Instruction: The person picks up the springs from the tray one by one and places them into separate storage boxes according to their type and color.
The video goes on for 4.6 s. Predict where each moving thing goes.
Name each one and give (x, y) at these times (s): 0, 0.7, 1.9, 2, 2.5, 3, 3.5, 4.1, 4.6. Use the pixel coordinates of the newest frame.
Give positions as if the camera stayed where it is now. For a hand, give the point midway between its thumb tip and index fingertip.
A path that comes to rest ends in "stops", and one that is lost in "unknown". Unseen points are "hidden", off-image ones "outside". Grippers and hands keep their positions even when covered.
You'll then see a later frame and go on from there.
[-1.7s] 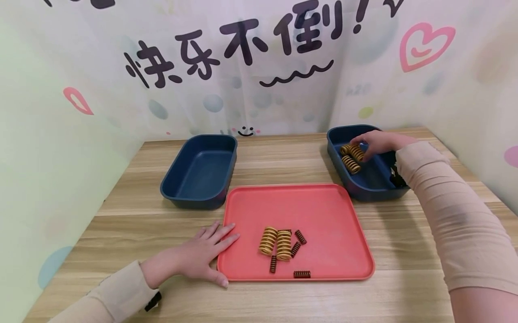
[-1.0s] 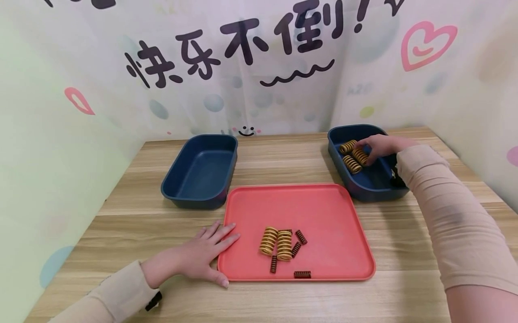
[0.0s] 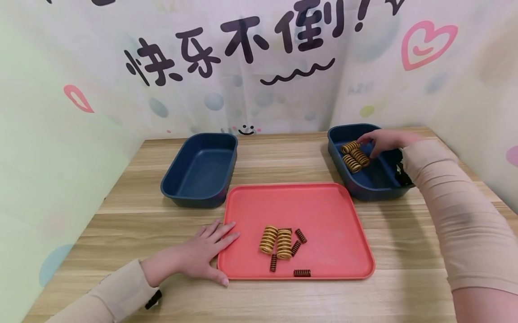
right hand: (362, 151) (347, 139) (296, 193) (294, 200) (285, 227) (283, 244) (282, 244) (284, 243) (286, 239)

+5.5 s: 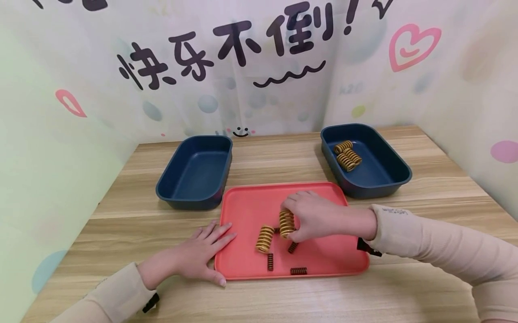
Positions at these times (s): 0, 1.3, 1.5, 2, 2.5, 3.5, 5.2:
large yellow spring: (287, 223) (300, 193) (302, 189) (309, 179) (316, 170) (338, 152) (361, 137)
right hand: (285, 225) (298, 195) (300, 191) (307, 182) (314, 170) (336, 154) (357, 138)

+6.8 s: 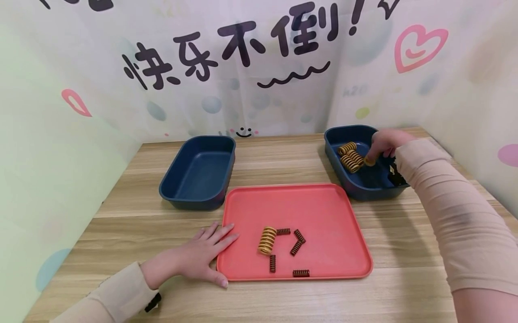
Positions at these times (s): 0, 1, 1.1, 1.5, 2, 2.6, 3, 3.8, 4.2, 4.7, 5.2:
right hand: (369, 159) (371, 165) (371, 165) (372, 166) (370, 156) (351, 139) (310, 157) (271, 212) (268, 230) (265, 240) (265, 242)

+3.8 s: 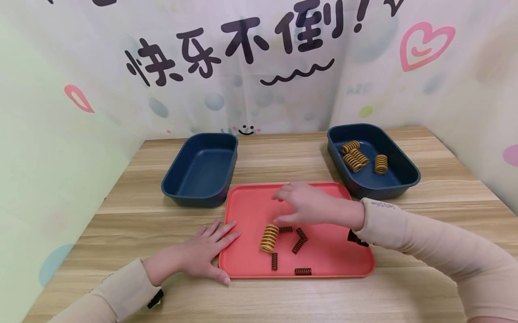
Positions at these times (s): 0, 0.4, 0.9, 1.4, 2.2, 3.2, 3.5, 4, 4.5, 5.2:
large yellow spring: (270, 238) (270, 238) (269, 238) (269, 237) (272, 232) (290, 214) (298, 209) (312, 191) (328, 172) (351, 152)
right hand: (273, 210) (270, 228) (267, 238) (267, 240) (270, 235) (286, 217) (294, 211) (309, 194) (323, 175) (346, 153)

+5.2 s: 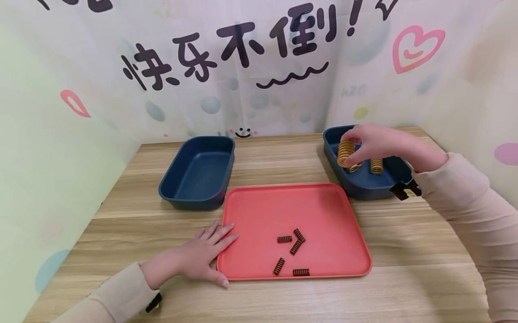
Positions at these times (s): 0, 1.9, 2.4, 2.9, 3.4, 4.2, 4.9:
large yellow spring: (346, 153) (360, 158) (362, 164) stops
right hand: (341, 155) (362, 157) (362, 162) (361, 165) (361, 165) (359, 161) (362, 160)

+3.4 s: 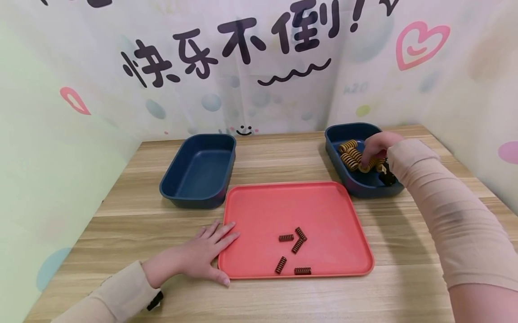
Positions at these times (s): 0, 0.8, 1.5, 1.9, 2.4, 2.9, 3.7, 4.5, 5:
small brown spring: (286, 238) (286, 238) (286, 238) (286, 238) (286, 238) (286, 238) (286, 238) (287, 235) (278, 221)
right hand: (364, 163) (361, 159) (365, 158) (351, 160) (335, 189) (345, 240) (349, 256) (349, 259) unknown

